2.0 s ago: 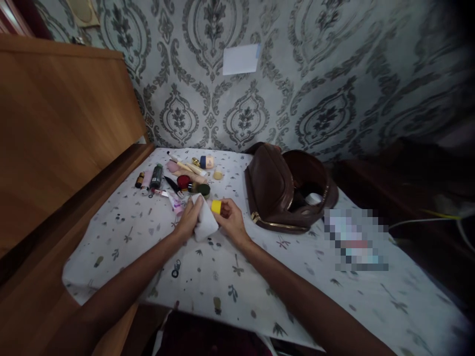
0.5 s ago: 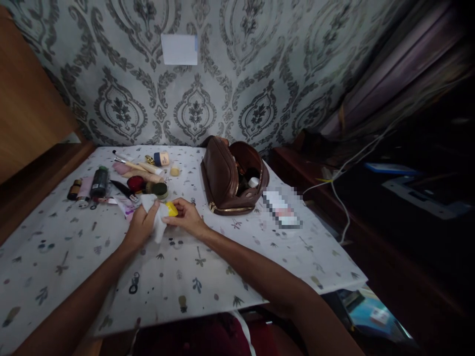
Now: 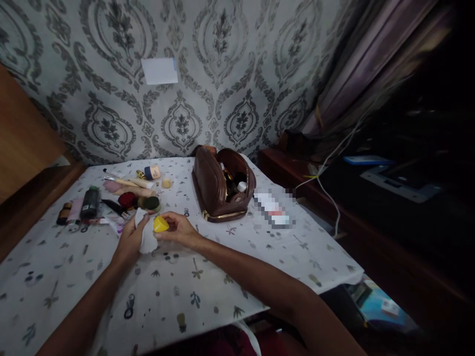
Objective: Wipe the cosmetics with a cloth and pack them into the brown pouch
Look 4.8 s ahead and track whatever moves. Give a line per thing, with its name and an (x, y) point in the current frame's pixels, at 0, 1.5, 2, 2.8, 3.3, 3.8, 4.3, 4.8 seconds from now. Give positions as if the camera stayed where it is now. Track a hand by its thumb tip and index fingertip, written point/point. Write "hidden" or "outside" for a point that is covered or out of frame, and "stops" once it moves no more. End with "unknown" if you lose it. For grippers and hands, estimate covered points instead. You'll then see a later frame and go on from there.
white cloth: (147, 234) (156, 229) (160, 224) (161, 225) (165, 232) (162, 238) (159, 238) (150, 233)
small jar with yellow lid: (160, 225) (162, 221) (166, 215) (167, 214) (166, 219) (163, 224) (163, 230) (157, 240)
left hand: (150, 214)/(153, 213) (162, 208)/(158, 219) (158, 209)/(155, 204) (172, 224)/(164, 209) (164, 218)/(165, 214) (168, 224)/(170, 222) (164, 217)/(159, 225) (165, 216)/(158, 214)
right hand: (154, 238)/(156, 221) (158, 232)/(159, 207) (161, 225)/(170, 211) (172, 210)/(168, 212) (164, 222)/(161, 216) (168, 223)/(168, 217) (162, 243)/(164, 226) (161, 254)/(157, 231)

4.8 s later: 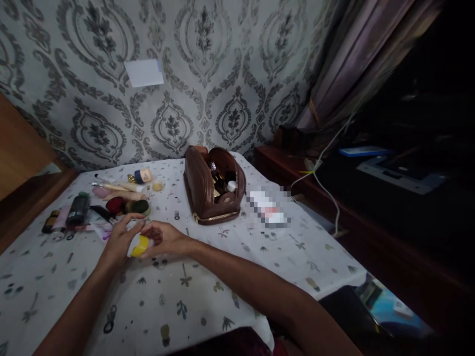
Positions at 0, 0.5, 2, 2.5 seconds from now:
white cloth: (134, 238) (142, 233) (174, 212) (202, 193)
small jar with yellow lid: (140, 245) (148, 225) (200, 196) (228, 162)
left hand: (148, 220)/(143, 218) (138, 213)/(149, 210) (170, 211)/(183, 194) (194, 188)/(210, 182)
right hand: (140, 260)/(140, 236) (145, 234)/(145, 220) (202, 201)/(197, 183) (226, 168)/(229, 156)

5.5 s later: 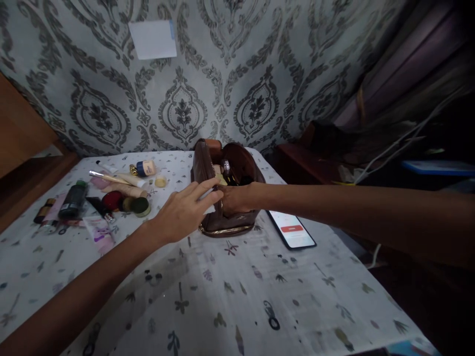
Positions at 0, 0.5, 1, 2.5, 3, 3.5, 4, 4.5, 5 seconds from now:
white cloth: (209, 209) (209, 209) (205, 210) (202, 229) (179, 230) (162, 231) (150, 232) (106, 210) (82, 219)
left hand: (199, 205)/(219, 196) (200, 207)/(220, 197) (197, 207)/(219, 194) (193, 222)/(216, 202) (155, 255)/(171, 238) (136, 223)/(148, 209) (148, 236)/(155, 227) (105, 216)/(111, 205) (89, 220)/(88, 219)

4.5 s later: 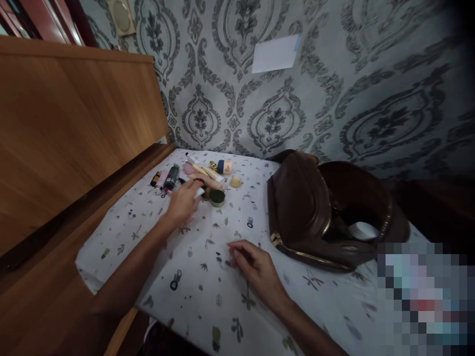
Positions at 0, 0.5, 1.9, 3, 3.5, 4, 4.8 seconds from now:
white cloth: (199, 192) (179, 192) (223, 221) (210, 244) (214, 229) (233, 252) (214, 247)
pink cosmetic tube: (186, 209) (185, 210) (229, 250) (234, 246) (230, 242) (243, 242) (240, 250)
left hand: (198, 196)/(202, 189) (183, 195)/(182, 194) (234, 218)/(233, 222) (238, 234)/(231, 240) (234, 222)/(217, 230) (245, 240)/(244, 228) (237, 234)/(240, 241)
right hand: (233, 249)/(227, 249) (233, 251)/(227, 252) (234, 258)/(225, 242) (240, 249)/(242, 232) (240, 242)/(239, 237) (238, 246)/(236, 236) (254, 253)/(249, 238)

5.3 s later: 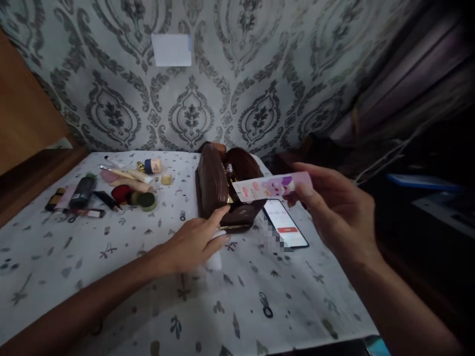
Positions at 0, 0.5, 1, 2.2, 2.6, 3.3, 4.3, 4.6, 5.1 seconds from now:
white cloth: (215, 255) hidden hidden hidden hidden hidden (176, 281) (174, 282) (158, 254)
pink cosmetic tube: (273, 187) (255, 194) (250, 197) (237, 199) stops
left hand: (227, 236)/(229, 209) (230, 239)/(237, 215) (232, 239)/(239, 216) (231, 241)/(239, 215) (230, 243)/(238, 216) (230, 241)/(238, 211) (189, 259)/(199, 242) (185, 258)/(195, 242) (166, 243)/(172, 231)
right hand: (297, 182)/(293, 166) (267, 188)/(263, 181) (254, 193)/(251, 196) (239, 200)/(238, 198) (239, 197)/(242, 199) (242, 197)/(235, 188) (250, 224)/(239, 224) (246, 219)/(238, 221) (217, 230)/(211, 228)

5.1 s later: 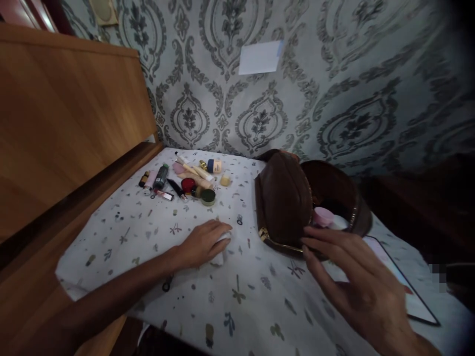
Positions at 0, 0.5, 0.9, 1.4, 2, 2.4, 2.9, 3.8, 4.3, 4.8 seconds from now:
white cloth: (219, 249) (205, 230) (190, 216) (174, 202) hidden hidden hidden (203, 172) (219, 227) (212, 228)
small gold cosmetic jar: (203, 165) (203, 165) (203, 165) (203, 165) (203, 165) hidden hidden (209, 187) (224, 232) (218, 241)
slim lip gloss tube: (165, 196) (165, 196) (167, 198) (171, 202) (176, 208) (181, 209) stops
left hand: (229, 242)/(233, 232) (200, 235)/(205, 231) (164, 201)/(174, 192) (175, 203)/(173, 201) (189, 182)/(189, 180) (207, 168)/(206, 164) (207, 169)/(206, 163) (215, 175)/(211, 177) (228, 221)/(230, 210) (218, 216)/(222, 216)
right hand: (301, 250)/(295, 245) (220, 243)/(217, 249) (213, 245)/(213, 253) (214, 246)/(213, 255) (214, 246)/(212, 253) (216, 247)/(213, 254) (216, 248)/(213, 254) (221, 241)/(226, 218) (221, 241)/(219, 229) (216, 249)/(213, 236)

